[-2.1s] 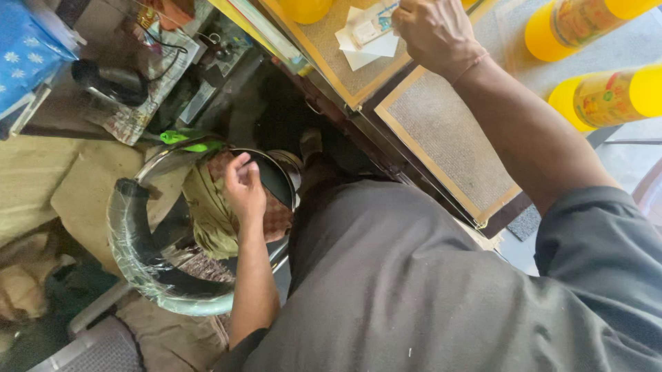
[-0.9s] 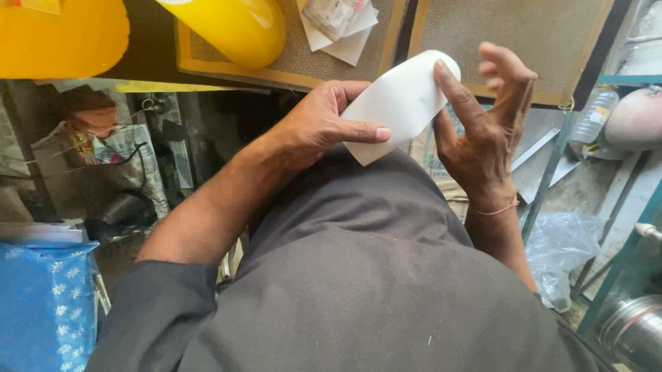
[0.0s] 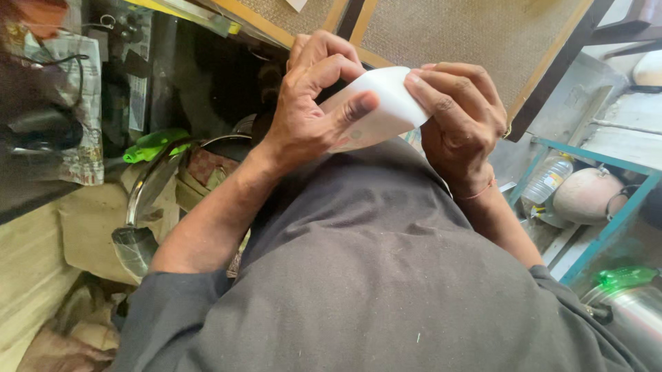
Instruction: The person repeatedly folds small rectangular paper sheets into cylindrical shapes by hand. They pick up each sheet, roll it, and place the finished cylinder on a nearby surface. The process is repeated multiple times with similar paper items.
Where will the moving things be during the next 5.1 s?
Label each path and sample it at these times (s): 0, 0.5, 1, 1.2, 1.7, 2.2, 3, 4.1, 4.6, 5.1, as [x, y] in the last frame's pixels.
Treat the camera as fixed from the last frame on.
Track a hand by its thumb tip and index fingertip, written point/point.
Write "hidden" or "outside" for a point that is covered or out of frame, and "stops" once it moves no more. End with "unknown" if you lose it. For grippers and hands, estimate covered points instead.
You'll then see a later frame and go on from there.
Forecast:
printed sticker label: [374, 105] [379, 108] [371, 123] [369, 124] [348, 123] [349, 113] [338, 134] [352, 58] [356, 61] [355, 68]
left hand: [382, 108]/[364, 87] [374, 97]/[373, 82] [370, 97]/[372, 84] [373, 90]/[369, 81] [376, 122]/[347, 92] [351, 92]/[345, 85] [350, 96]/[351, 76] [349, 100]/[358, 87] [353, 108]/[354, 83] [351, 95]/[348, 85]
right hand: [422, 92]/[414, 81] [421, 93]/[414, 75] [386, 123]/[384, 91] [389, 115]/[383, 90] [372, 117]/[359, 86] [401, 85]/[386, 72] [348, 96]/[355, 78] [376, 92]/[378, 92] [371, 84]/[375, 84] [370, 100]/[377, 102]

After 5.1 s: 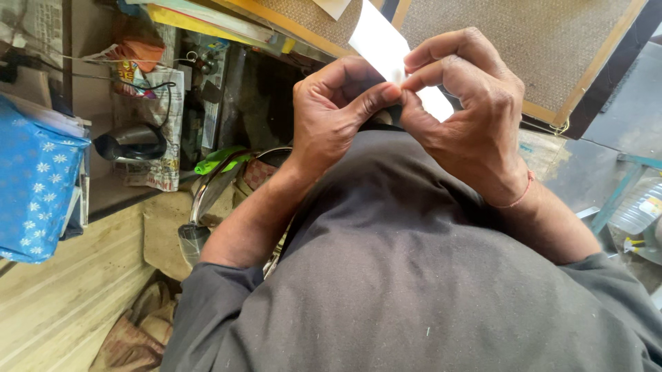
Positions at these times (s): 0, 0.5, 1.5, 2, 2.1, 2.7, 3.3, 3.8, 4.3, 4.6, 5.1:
printed sticker label: [395, 64] [383, 57] [387, 65] [382, 66] [380, 62] [393, 32] [393, 72] [397, 72] [297, 105] [317, 79] [328, 70]
white backing paper strip: hidden hidden hidden [403, 63] [416, 37] [419, 26] [438, 23] [473, 6] outside outside outside
left hand: [391, 90]/[388, 81] [391, 92]/[388, 87] [334, 57]/[370, 83] [361, 81]/[354, 91] [355, 79]/[349, 90] [357, 97]/[362, 72] [364, 95]/[365, 83] [339, 119]/[332, 117] [273, 144]/[282, 134] [311, 93]/[311, 101] [329, 80]/[329, 91]
right hand: [409, 92]/[416, 93] [400, 87]/[408, 80] [402, 82]/[408, 86] [424, 64]/[422, 65] [438, 49]/[437, 50] [430, 24]/[425, 29] [481, 10]/[464, 11] [512, 5]/[495, 4] outside [490, 7]/[497, 3] [355, 88]/[354, 79]

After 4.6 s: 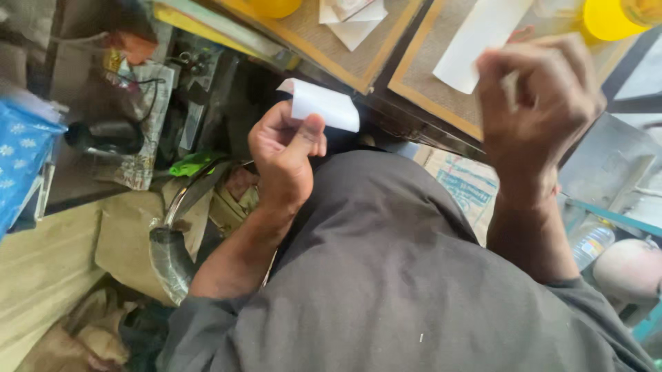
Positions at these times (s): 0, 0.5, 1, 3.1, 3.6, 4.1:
printed sticker label: [323, 105] [335, 103] [371, 45] hidden outside [317, 1]
slim bottle of yellow oil: [274, 7] [274, 7] [274, 7] [274, 7] [274, 7] outside
left hand: [316, 117]/[314, 125] [336, 109]/[334, 118] [281, 79]/[272, 76] unknown
right hand: [482, 69]/[489, 66] [361, 120]/[361, 112] [446, 54]/[450, 53] [383, 71]/[377, 75] [333, 27]/outside [343, 25]/outside

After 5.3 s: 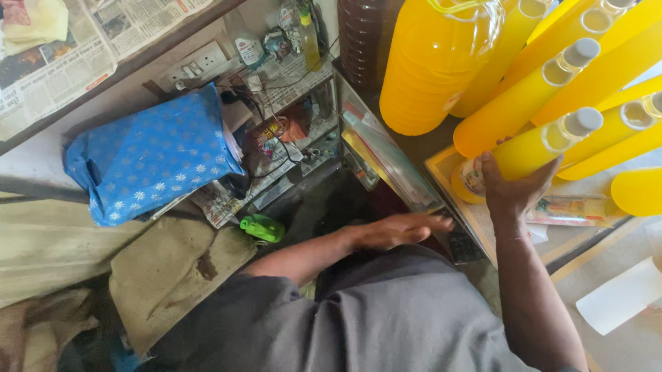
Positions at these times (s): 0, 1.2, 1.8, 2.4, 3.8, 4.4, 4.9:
printed sticker label: [476, 176] outside outside stops
printed sticker label: hidden hidden hidden hidden [638, 216] [552, 276] [551, 245]
white backing paper strip: [621, 296] [621, 296] [621, 296] [603, 254] [608, 206] stops
slim bottle of yellow oil: [528, 153] outside outside stops
slim bottle of yellow oil: [638, 192] hidden hidden hidden hidden outside outside
stack of printed labels: [569, 212] [569, 212] [610, 211] hidden [639, 223] [593, 180] [593, 180]
left hand: [427, 238]/[445, 219] [455, 236]/[447, 222] [579, 234]/[583, 211] [593, 213]/[583, 207] [601, 212]/[599, 206] [532, 283]/[544, 271] [549, 268]/[551, 246]
right hand: [489, 158]/[546, 141] outside outside [605, 273]/[613, 280] unknown

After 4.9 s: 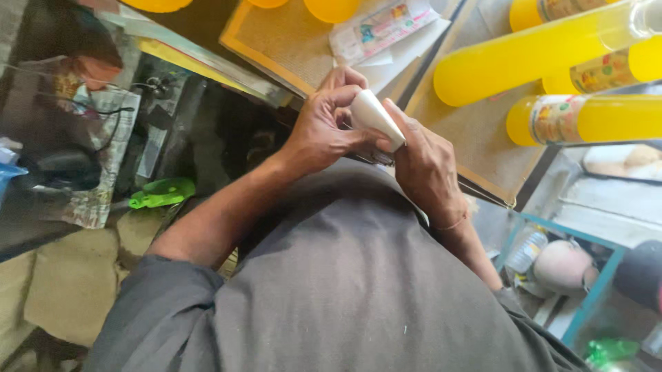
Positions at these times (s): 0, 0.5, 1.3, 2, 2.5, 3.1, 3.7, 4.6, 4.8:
printed sticker label: [379, 118] [380, 118] [355, 123] [359, 111] [358, 108] [361, 112] [412, 100] [415, 125] [449, 133]
white backing paper strip: hidden hidden hidden hidden hidden hidden [413, 111] [430, 142] [432, 154]
left hand: [387, 144]/[379, 119] [379, 130]/[372, 109] [358, 98]/[365, 98] [368, 125]/[361, 107] [369, 131]/[359, 104] [357, 45]/[373, 83] [372, 135]/[380, 130] [400, 132]/[409, 128] [390, 144]/[412, 152]
right hand: [397, 135]/[388, 105] [397, 135]/[399, 107] [358, 134]/[359, 109] [357, 145]/[366, 124] [384, 127]/[388, 125] [398, 130]/[397, 137] [424, 122]/[415, 126] [428, 143]/[429, 147] [434, 148]/[432, 154]

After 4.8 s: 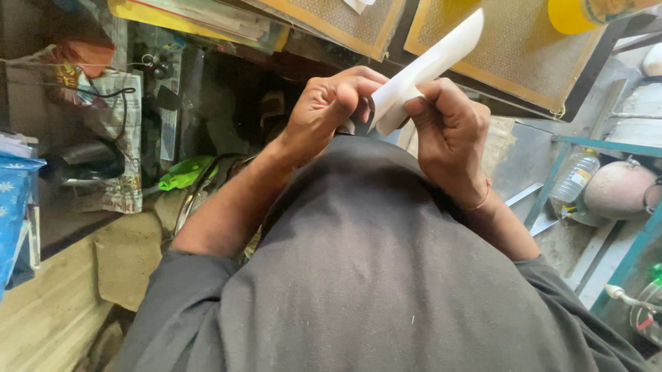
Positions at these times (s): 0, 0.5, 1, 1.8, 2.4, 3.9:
printed sticker label: [424, 72] [374, 81] [391, 51] [267, 29] [267, 28] [319, 67]
white backing paper strip: [401, 105] [442, 88] [486, 36] [522, 4] [457, 28] outside
left hand: [352, 101]/[385, 105] [340, 94]/[361, 96] [354, 65]/[392, 58] [210, 41]/[251, 20] [201, 30]/[240, 22] [240, 52]/[294, 35]
right hand: [408, 95]/[409, 103] [480, 73]/[463, 91] [451, 75]/[434, 67] [538, 25]/[534, 32] [489, 37]/[488, 26] [396, 77]/[405, 78]

